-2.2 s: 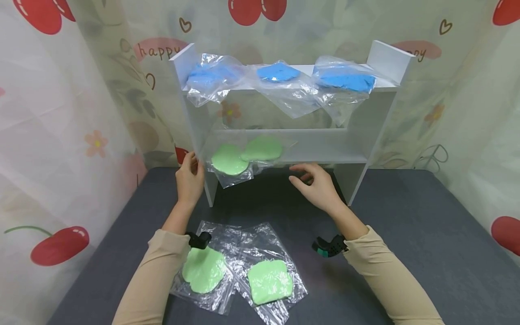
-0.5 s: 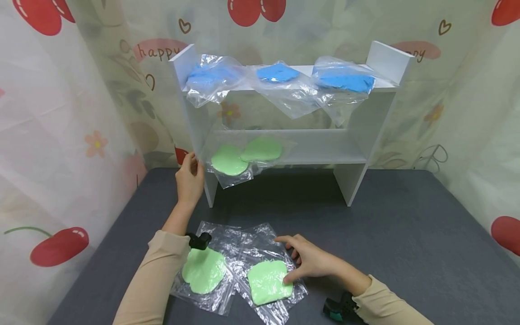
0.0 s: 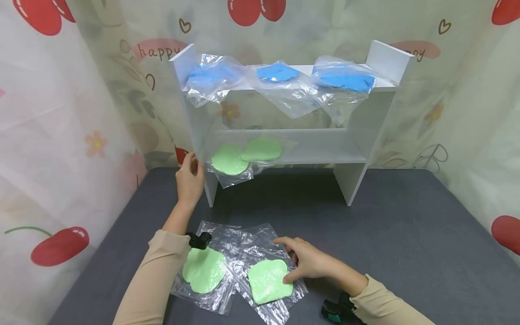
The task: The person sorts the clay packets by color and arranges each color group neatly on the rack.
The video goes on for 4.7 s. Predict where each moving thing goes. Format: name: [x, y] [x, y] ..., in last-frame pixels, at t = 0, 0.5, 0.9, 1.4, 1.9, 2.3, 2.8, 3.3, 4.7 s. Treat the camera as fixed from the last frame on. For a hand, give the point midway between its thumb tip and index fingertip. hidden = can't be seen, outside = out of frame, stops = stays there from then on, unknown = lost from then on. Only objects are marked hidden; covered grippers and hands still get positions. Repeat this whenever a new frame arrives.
squarish green clay packet: [270, 281] [270, 281] [270, 275] [271, 267] [273, 258] [277, 248] [284, 236] [293, 221] [310, 166]
right hand: [276, 256] [276, 260] [276, 253] [278, 248] [282, 240] [287, 232] [296, 221] [308, 208] [326, 163]

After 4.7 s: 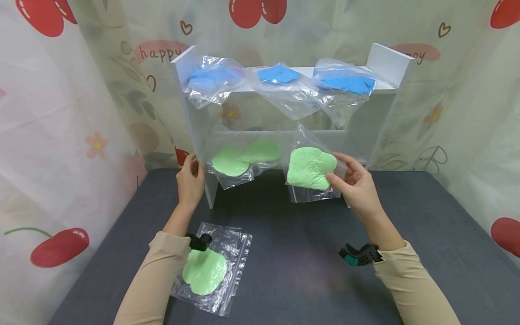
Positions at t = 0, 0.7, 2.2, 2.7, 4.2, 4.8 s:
squarish green clay packet: [310, 168] [308, 151] [296, 148] [298, 151] stops
right hand: [327, 165] [323, 151] [309, 147] [313, 148] [284, 199] [256, 227]

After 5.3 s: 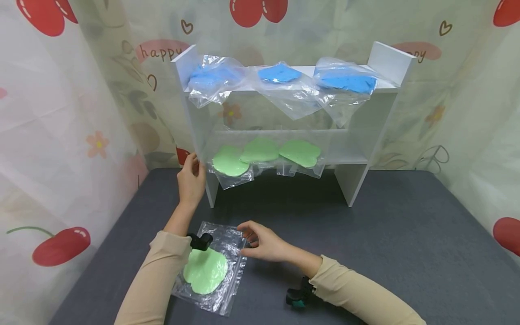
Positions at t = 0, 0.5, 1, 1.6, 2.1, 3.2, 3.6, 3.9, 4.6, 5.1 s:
roundish green clay packet: [206, 271] [206, 271] [206, 270] [210, 267] [220, 264] [247, 264] [252, 253] [257, 242] [272, 220] [285, 204]
right hand: [239, 237] [227, 241] [224, 245] [227, 247] [234, 251] [257, 239] [265, 230] [271, 221] [290, 202] [304, 189]

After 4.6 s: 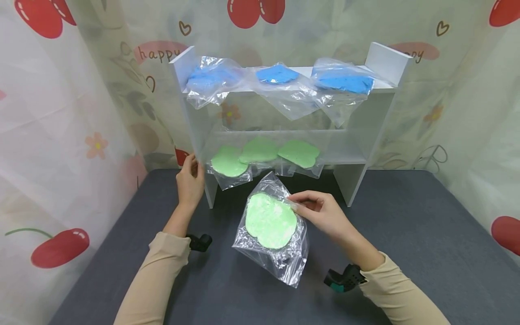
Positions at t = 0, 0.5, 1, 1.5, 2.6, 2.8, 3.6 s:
roundish green clay packet: [271, 220] [283, 204] [302, 181] [319, 158] [329, 144] [326, 145] [325, 145]
right hand: [289, 203] [303, 189] [325, 172] [341, 154] [350, 145] [347, 149] [345, 150]

